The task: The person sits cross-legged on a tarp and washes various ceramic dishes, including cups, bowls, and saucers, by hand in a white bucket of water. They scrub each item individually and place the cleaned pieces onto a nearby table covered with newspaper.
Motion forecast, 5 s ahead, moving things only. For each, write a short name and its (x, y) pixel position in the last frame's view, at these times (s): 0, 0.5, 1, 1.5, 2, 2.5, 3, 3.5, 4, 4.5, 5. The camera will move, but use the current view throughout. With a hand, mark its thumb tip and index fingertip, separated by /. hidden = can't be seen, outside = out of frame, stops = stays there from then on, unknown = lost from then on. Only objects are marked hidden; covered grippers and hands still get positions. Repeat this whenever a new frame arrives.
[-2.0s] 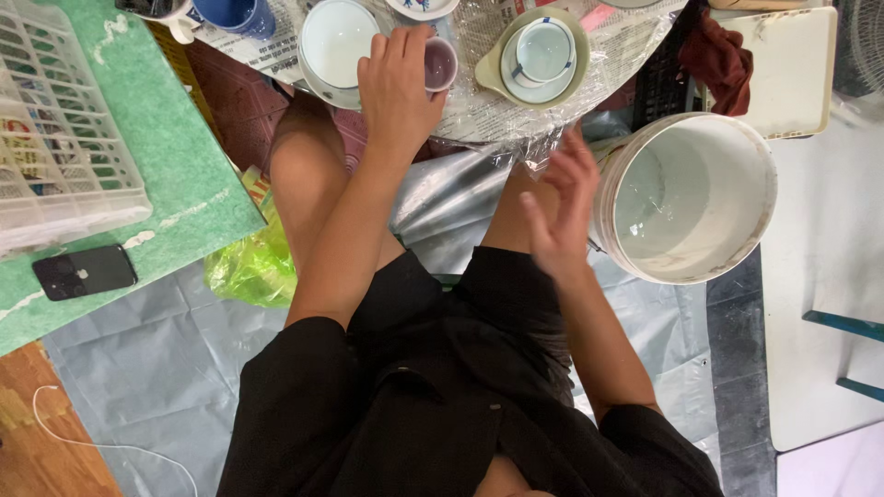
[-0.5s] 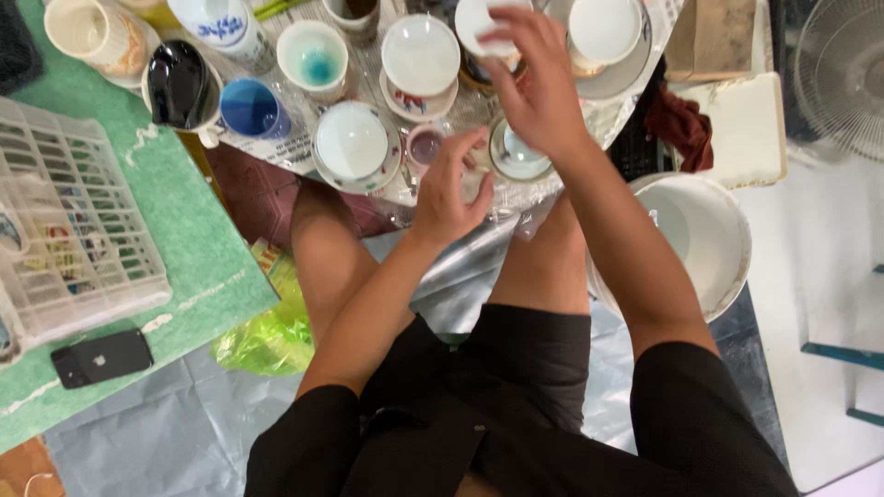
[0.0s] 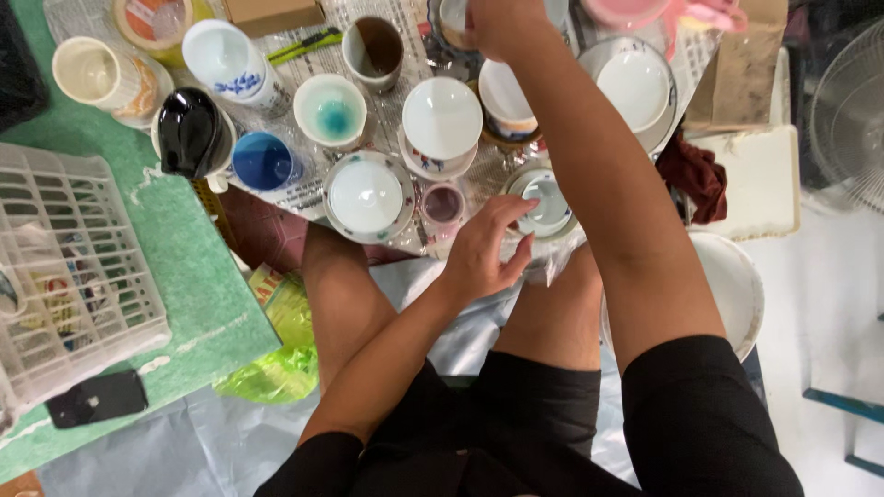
small orange patterned cup: (454, 17) (474, 3) (615, 265) (670, 360) (624, 293) (620, 275) (668, 314) (668, 331) (681, 323) (665, 311) (638, 299)
left hand: (531, 238)/(531, 203) (525, 237)/(519, 205) (522, 249)/(526, 236) (554, 296)/(576, 292) (686, 294)/(700, 285) (635, 294)/(671, 285) (634, 333)/(699, 290) (638, 349)/(689, 320) (653, 337)/(706, 313) (641, 325)/(685, 298) (626, 321)/(635, 279)
right hand: (467, 42)/(476, 32) (513, 39)/(524, 30) (625, 297)/(634, 289) (675, 382)/(669, 373) (618, 298)/(624, 294) (605, 289)/(611, 284) (649, 334)/(657, 336) (644, 351)/(660, 327) (647, 341)/(666, 315) (687, 360)/(686, 341) (694, 371)/(681, 362)

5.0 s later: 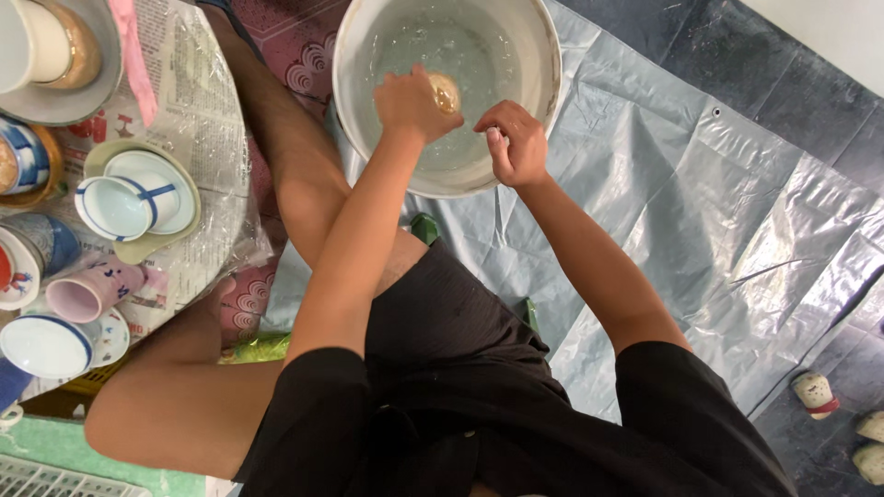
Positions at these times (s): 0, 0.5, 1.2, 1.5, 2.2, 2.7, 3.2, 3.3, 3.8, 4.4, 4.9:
small orange patterned cup: (441, 94) (438, 102) (462, 91) (460, 96) (457, 102) (439, 90) (436, 103) (439, 98) (450, 78) (466, 93) (460, 104)
left hand: (455, 125)/(417, 82) (446, 116)/(418, 58) (472, 120)/(451, 58) (470, 130)/(450, 67) (470, 129)/(448, 69) (443, 121)/(431, 61) (427, 131)/(418, 70) (435, 122)/(419, 65) (455, 109)/(438, 49) (474, 124)/(461, 61) (470, 129)/(455, 71)
right hand: (491, 127)/(481, 130) (488, 127)/(485, 131) (451, 136)/(450, 95) (462, 140)/(459, 120) (450, 142)/(444, 109) (486, 113)/(473, 98) (483, 109)/(474, 101) (483, 111)/(475, 103) (481, 114)/(479, 104) (461, 137)/(458, 96) (458, 141)/(457, 112)

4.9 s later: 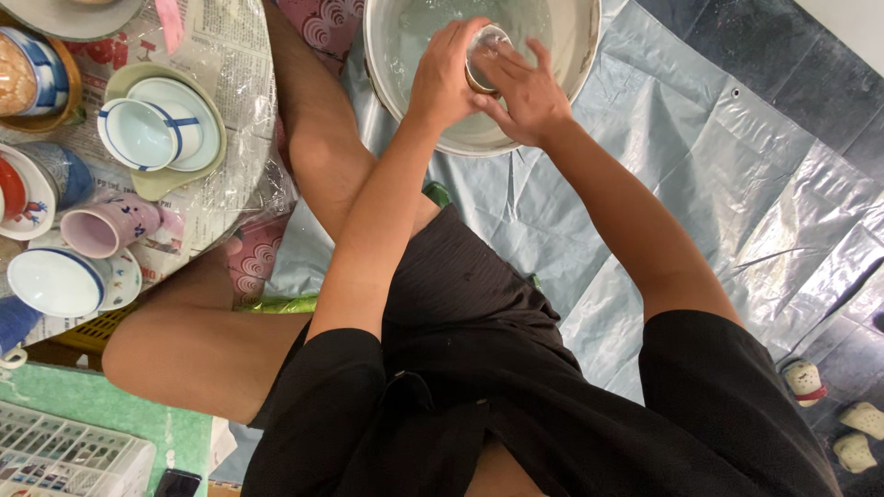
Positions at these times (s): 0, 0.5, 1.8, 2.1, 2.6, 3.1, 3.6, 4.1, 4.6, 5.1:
small orange patterned cup: (486, 58) (491, 56) hidden (508, 37) (506, 45) (500, 41) (498, 40) (496, 35) (480, 29) (464, 42)
left hand: (493, 87)/(485, 21) (496, 84)/(487, 25) (446, 111)/(452, 52) (501, 84)/(496, 11) (508, 88)/(504, 7) (503, 85)/(494, 7) (505, 88)/(491, 3) (500, 81)/(491, 6) (484, 68)/outside (478, 73)/(450, 28)
right hand: (482, 97)/(481, 68) (480, 94)/(472, 73) (528, 50)/(515, 51) (522, 51)/(513, 49) (498, 78)/(491, 58) (491, 83)/(486, 63) (492, 86)/(488, 74) (492, 83)/(485, 61) (525, 49)/(511, 36) (523, 47)/(513, 33)

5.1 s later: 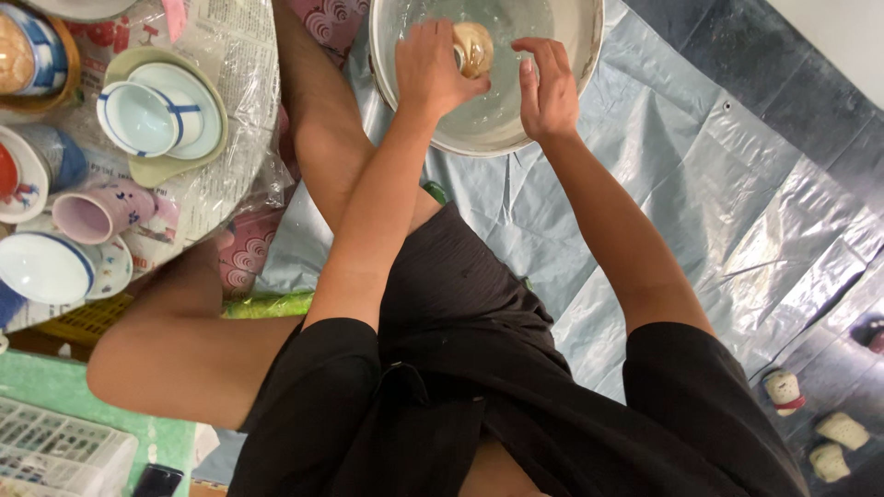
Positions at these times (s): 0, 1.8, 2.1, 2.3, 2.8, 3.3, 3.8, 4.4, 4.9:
small orange patterned cup: (471, 50) hidden hidden hidden hidden outside outside outside hidden
fluted bowl with blue scalloped rim: hidden hidden hidden hidden outside (67, 78) outside (521, 181) (513, 57)
right hand: (528, 58)/(519, 43) (257, 264)/(219, 216) (249, 330)/(208, 297) (247, 337)/(204, 306) (229, 344)/(183, 314) (222, 317)/(180, 282) (241, 286)/(214, 255) (533, 170)/(532, 145) (541, 45)/(533, 17)

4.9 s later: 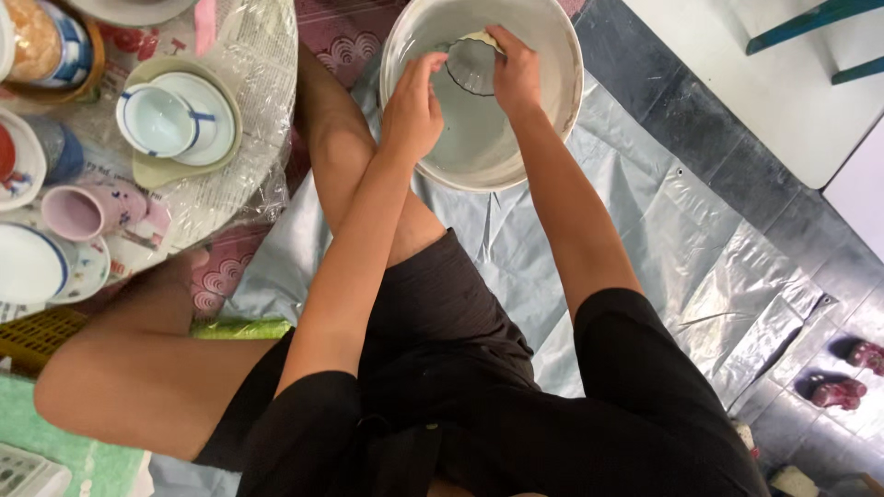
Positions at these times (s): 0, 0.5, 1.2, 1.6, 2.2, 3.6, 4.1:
fluted bowl with blue scalloped rim: (475, 64) (463, 95) (460, 95) (465, 44) (472, 95) (482, 38) (467, 112)
left hand: (428, 96)/(444, 59) (440, 100)/(436, 62) (441, 97)/(436, 79) (435, 90)/(424, 41) (439, 98)/(436, 62) (445, 94)/(431, 37) (444, 99)/(438, 58)
right hand: (499, 53)/(491, 27) (477, 86)/(476, 76) (470, 86)/(468, 71) (498, 68)/(486, 25) (495, 93)/(492, 71) (515, 56)/(507, 24) (488, 93)/(481, 81)

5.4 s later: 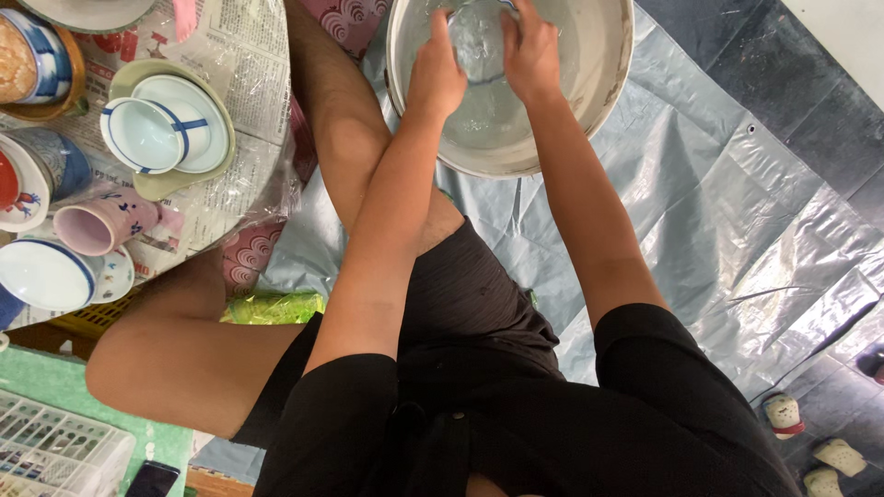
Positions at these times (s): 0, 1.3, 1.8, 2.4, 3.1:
fluted bowl with blue scalloped rim: (479, 41) (479, 49) (483, 45) (518, 17) (531, 24)
left hand: (454, 59)/(446, 13) (451, 57)/(444, 39) (455, 46)/(450, 15) (467, 55)/outside (422, 72)/(400, 2)
right hand: (510, 19)/outside (492, 31)/(507, 39) (499, 27)/(505, 6) (533, 37)/outside (552, 58)/(556, 1)

